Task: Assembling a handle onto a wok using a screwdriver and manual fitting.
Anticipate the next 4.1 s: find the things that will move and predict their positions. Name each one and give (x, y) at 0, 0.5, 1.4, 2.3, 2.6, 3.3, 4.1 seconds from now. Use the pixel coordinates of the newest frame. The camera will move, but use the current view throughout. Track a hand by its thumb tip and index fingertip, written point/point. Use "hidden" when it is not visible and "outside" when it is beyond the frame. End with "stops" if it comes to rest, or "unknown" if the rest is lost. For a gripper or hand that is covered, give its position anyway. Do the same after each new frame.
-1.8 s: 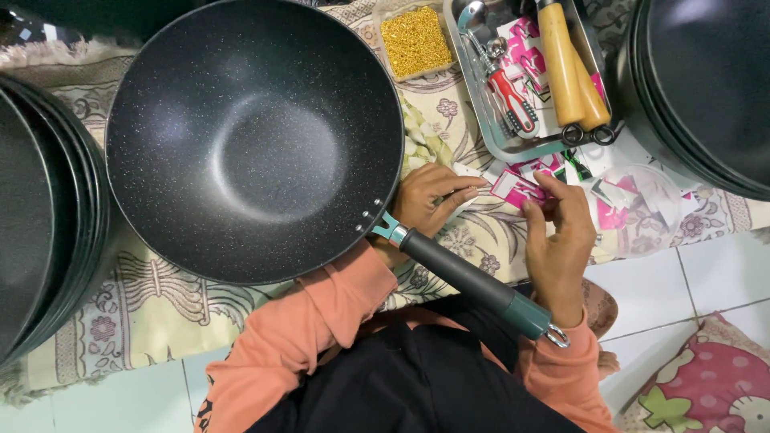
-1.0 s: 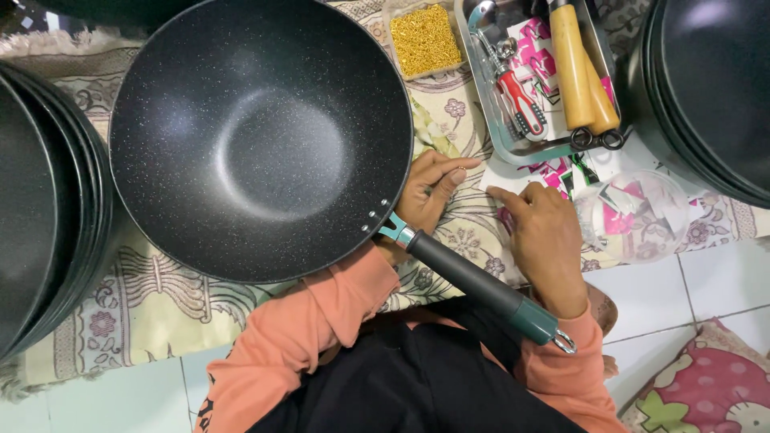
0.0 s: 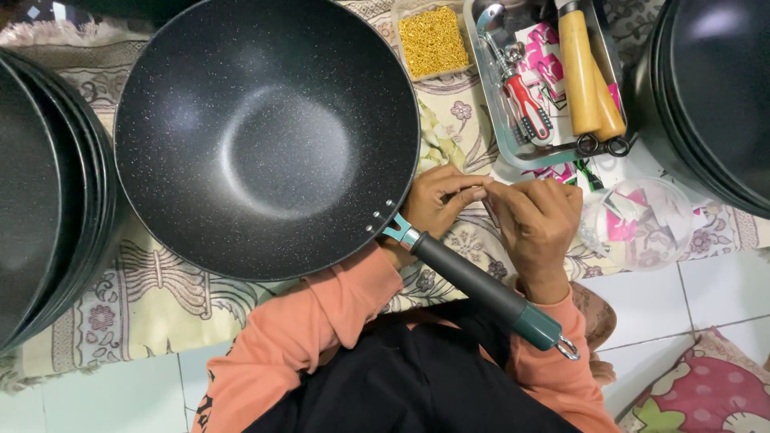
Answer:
right hand: (492, 184)/(486, 187) (505, 191)/(504, 175) (500, 199)/(509, 180) (505, 200)/(515, 181) (506, 199)/(516, 181) (501, 200)/(510, 182) (495, 202)/(509, 187)

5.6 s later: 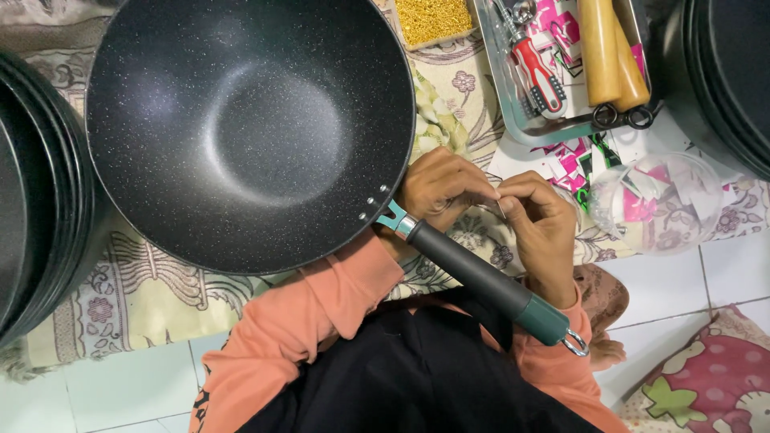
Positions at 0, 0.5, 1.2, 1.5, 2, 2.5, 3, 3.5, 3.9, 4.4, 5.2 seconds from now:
pink and white paper hang tag: (496, 204) (499, 202) (550, 185) (545, 196) (508, 215) (510, 210) hidden hidden hidden hidden hidden
short gold ball chain: hidden (490, 188) (524, 187) (522, 189) (518, 195) (511, 207) (521, 207) (511, 201) hidden hidden hidden
left hand: (493, 192)/(495, 194) (498, 196)/(502, 180) (491, 187)/(495, 177) (499, 197)/(492, 193) (505, 222)/(504, 216) (507, 220)/(505, 214) (508, 227)/(508, 221) (504, 221)/(508, 213) (502, 205)/(501, 197) (503, 210)/(502, 205) (490, 269)/(487, 245)
right hand: (499, 198)/(494, 199) (503, 192)/(496, 203) (575, 186)/(565, 191) (550, 183)/(556, 195) (535, 190)/(532, 193) (517, 198)/(516, 198) (545, 187)/(535, 193) (521, 189)/(518, 192) (484, 211)/(504, 191) (498, 201)/(503, 203) (532, 231)/(537, 221)

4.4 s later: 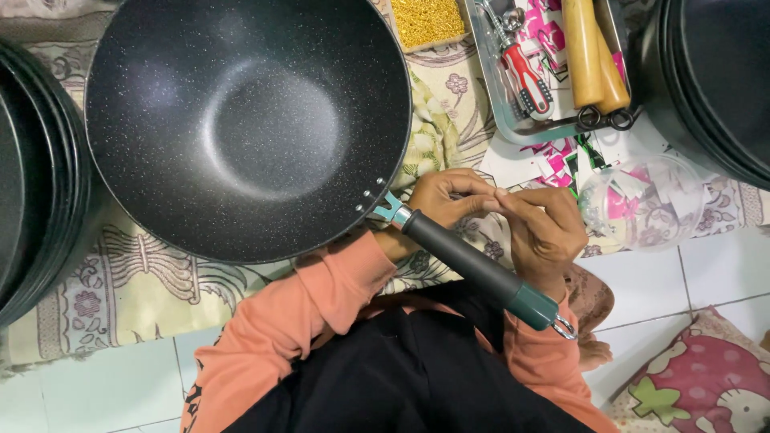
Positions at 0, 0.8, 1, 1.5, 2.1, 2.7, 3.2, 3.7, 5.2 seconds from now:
pink and white paper hang tag: hidden hidden hidden (532, 319) hidden hidden hidden (563, 294) (442, 240)
short gold ball chain: hidden hidden hidden (540, 292) (578, 296) (571, 295) (569, 295) (552, 300) (435, 232)
left hand: (499, 205)/(498, 200) (487, 261)/(484, 238) (477, 279)/(476, 279) (526, 314)/(542, 314) (556, 328)/(573, 327) (564, 322)/(586, 327) (575, 323)/(596, 322) (510, 364)/(551, 307) (413, 217)/(416, 207)
right hand: (495, 195)/(499, 196) (527, 225)/(531, 216) (528, 239)/(539, 216) (581, 288)/(570, 267) (591, 292)/(596, 290) (572, 257)/(584, 274) (575, 255)/(599, 275) (561, 260)/(593, 256) (438, 250)/(443, 233)

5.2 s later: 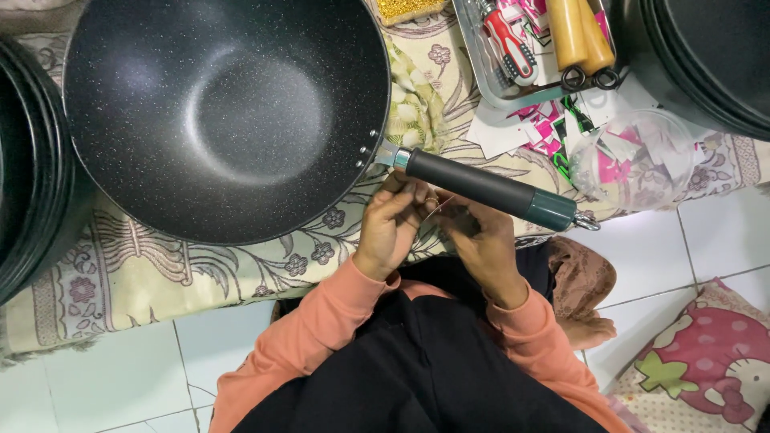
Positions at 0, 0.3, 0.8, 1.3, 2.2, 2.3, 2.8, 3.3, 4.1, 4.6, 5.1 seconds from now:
pink and white paper hang tag: (438, 209) (449, 203) (451, 202) (480, 222) (544, 267) (543, 265) hidden hidden hidden hidden hidden
short gold ball chain: (431, 202) (433, 203) (447, 207) (507, 249) (571, 248) (571, 247) hidden hidden hidden hidden hidden
left hand: (407, 188)/(410, 177) (406, 187)/(408, 177) (424, 205)/(429, 192) (500, 258)/(499, 246) (565, 248)/(566, 234) (563, 252)/(564, 234) (571, 241)/(566, 230) (568, 233)/(569, 240) (561, 251)/(561, 256) (560, 255)/(558, 261) (554, 253)/(557, 270)
right hand: (435, 220)/(438, 203) (451, 210)/(450, 207) (477, 213)/(478, 209) (508, 242)/(506, 251) (573, 240)/(576, 251) (572, 239)/(578, 249) (585, 235)/(621, 227) (587, 232)/(587, 215) (573, 243)/(565, 222) (565, 243)/(566, 225) (564, 242)/(566, 223)

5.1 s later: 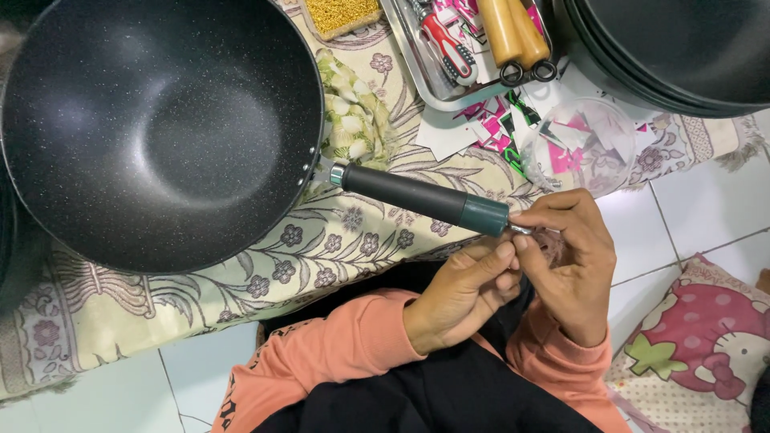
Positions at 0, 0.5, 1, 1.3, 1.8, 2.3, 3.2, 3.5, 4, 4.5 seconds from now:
short gold ball chain: hidden hidden hidden hidden (527, 220) (510, 256) (540, 264) hidden hidden hidden
left hand: (507, 246)/(511, 261) (504, 244)/(508, 265) (497, 260)/(505, 260) (509, 274)/(523, 242) (524, 286)/(528, 228) (515, 283)/(517, 238) (526, 252)/(553, 231) (537, 244)/(588, 206) (530, 244)/(565, 221) (514, 252)/(526, 205)
right hand: (513, 234)/(512, 215) (514, 231)/(521, 222) (521, 239)/(527, 224) (527, 239)/(531, 222) (539, 236)/(533, 211) (520, 242)/(531, 223) (534, 251)/(543, 252) (529, 274)/(522, 264) (547, 250)/(556, 243) (512, 247)/(519, 240)

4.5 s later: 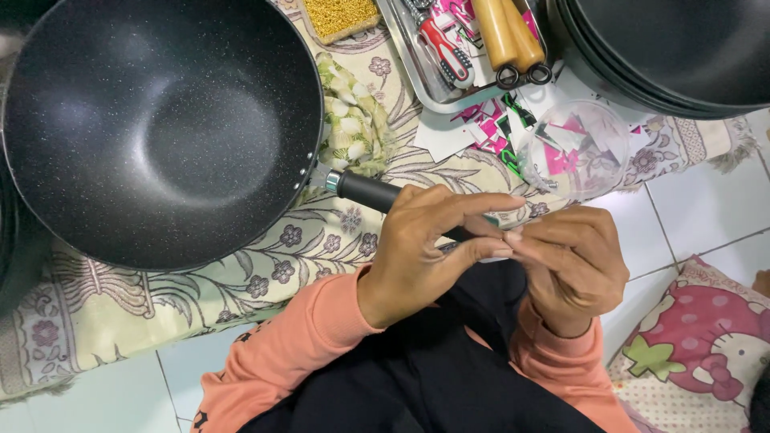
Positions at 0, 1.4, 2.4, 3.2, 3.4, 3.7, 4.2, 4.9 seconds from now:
left hand: (505, 249)/(516, 203) (496, 235)/(496, 228) (495, 237)/(497, 228) (495, 241)/(493, 236) (492, 245)/(488, 236) (490, 240)/(486, 235) stops

